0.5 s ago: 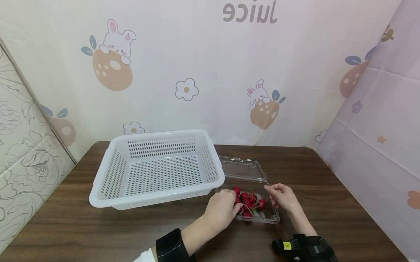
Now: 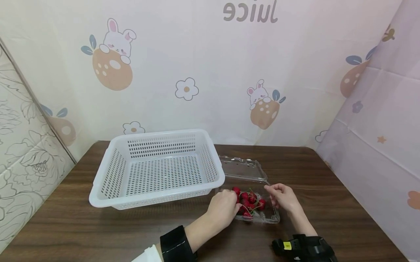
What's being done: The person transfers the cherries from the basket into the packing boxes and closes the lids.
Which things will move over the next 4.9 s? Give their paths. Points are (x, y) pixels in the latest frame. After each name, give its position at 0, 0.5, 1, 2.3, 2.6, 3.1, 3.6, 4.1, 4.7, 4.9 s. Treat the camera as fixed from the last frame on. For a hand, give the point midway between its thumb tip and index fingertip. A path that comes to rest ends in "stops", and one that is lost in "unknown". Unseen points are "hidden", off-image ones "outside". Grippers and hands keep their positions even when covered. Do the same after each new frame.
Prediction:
clear plastic clamshell box of cherries: (248, 199) (248, 200) (248, 200) (249, 200) (250, 200) (252, 201) (252, 203) (253, 204) (254, 206) (255, 206)
left hand: (244, 207) (244, 209) (243, 208) (227, 210) (228, 213) (229, 212) (229, 212) (229, 213) stops
right hand: (274, 189) (274, 189) (275, 189) (277, 190) (279, 191) (281, 193) (283, 198) (284, 195) (285, 183) (287, 183)

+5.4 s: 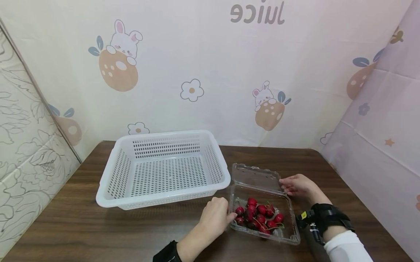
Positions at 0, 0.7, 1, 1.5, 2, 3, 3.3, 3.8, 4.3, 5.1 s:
left hand: (238, 219) (237, 217) (238, 217) (239, 217) (239, 214) (253, 203) (252, 205) (251, 208) stops
right hand: (287, 184) (297, 175) (301, 176) (308, 191) (310, 207) (305, 210) (303, 208) (304, 211) (304, 223) (298, 228)

